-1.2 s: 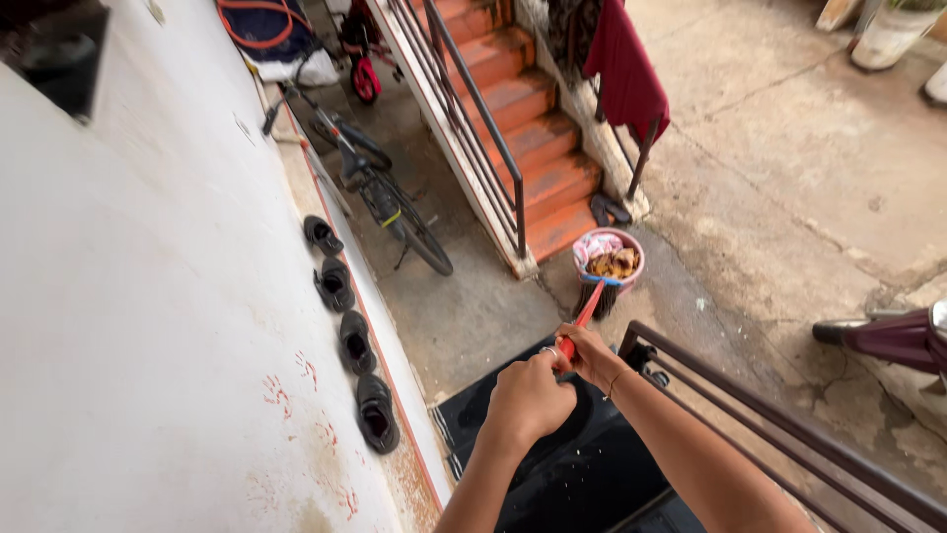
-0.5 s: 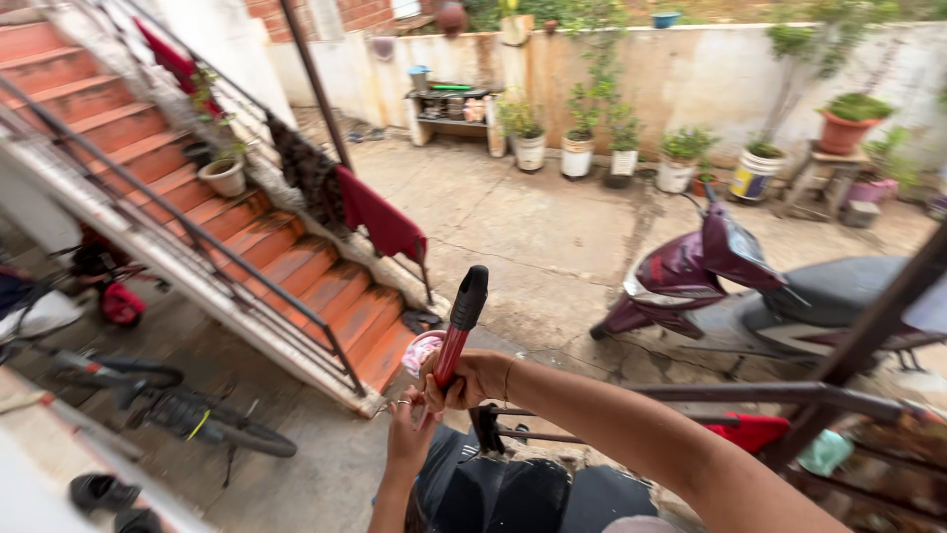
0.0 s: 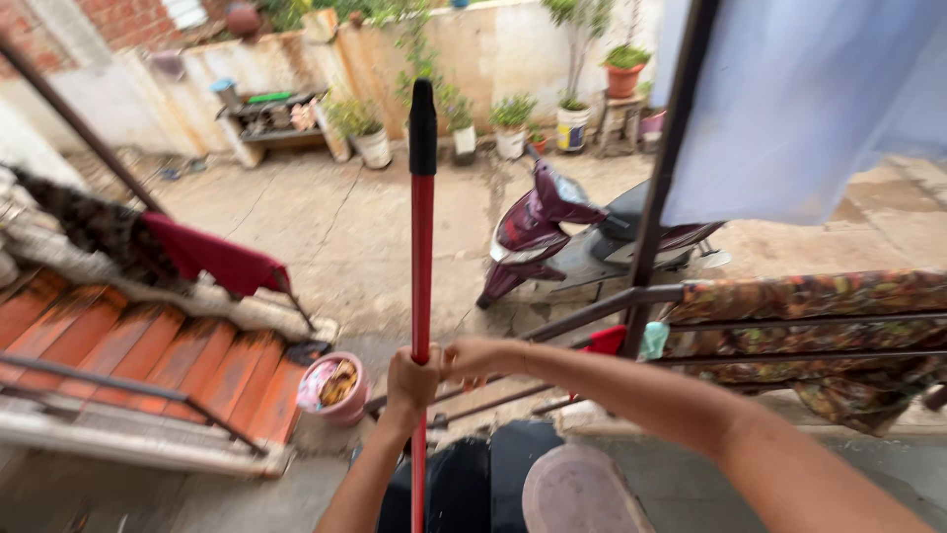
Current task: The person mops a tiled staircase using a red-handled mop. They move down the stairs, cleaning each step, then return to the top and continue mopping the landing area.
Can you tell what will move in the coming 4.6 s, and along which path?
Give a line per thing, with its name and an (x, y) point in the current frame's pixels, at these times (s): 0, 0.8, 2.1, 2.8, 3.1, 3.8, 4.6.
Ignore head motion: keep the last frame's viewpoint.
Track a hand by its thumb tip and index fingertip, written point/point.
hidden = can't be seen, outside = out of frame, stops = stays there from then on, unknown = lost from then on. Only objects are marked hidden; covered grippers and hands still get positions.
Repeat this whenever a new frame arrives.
red-handled mop: (420, 400) (934, 388) outside outside outside hidden hidden
left hand: (440, 346)/(439, 371) (895, 406)/(864, 442) outside outside outside unknown
right hand: (441, 377)/(449, 381) outside outside outside outside unknown

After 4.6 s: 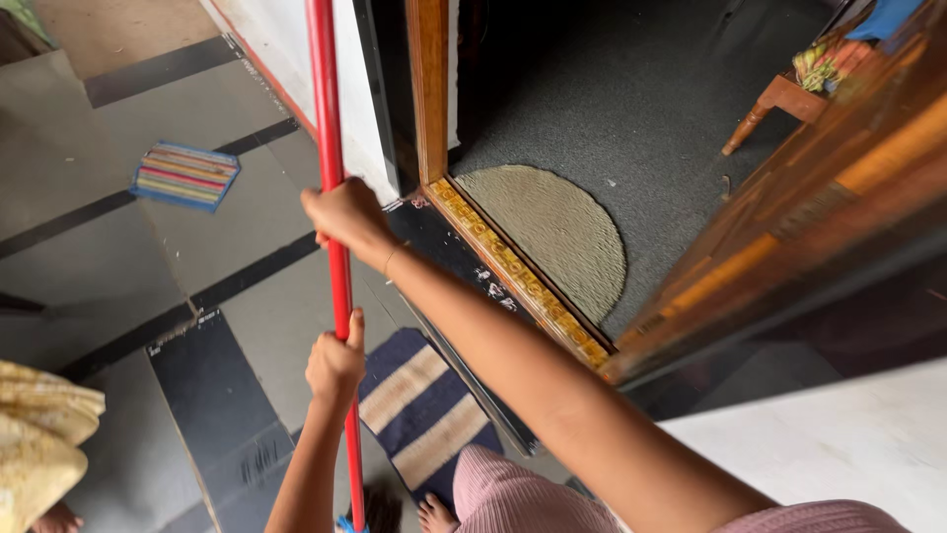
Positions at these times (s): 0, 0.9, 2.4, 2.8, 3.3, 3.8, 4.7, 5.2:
red-handled mop: (343, 306) (271, 54) outside outside outside outside outside outside
left hand: (360, 310)/(346, 346) (294, 83)/(308, 134) outside outside outside outside outside outside
right hand: (309, 195)/(319, 223) outside outside outside outside outside outside outside

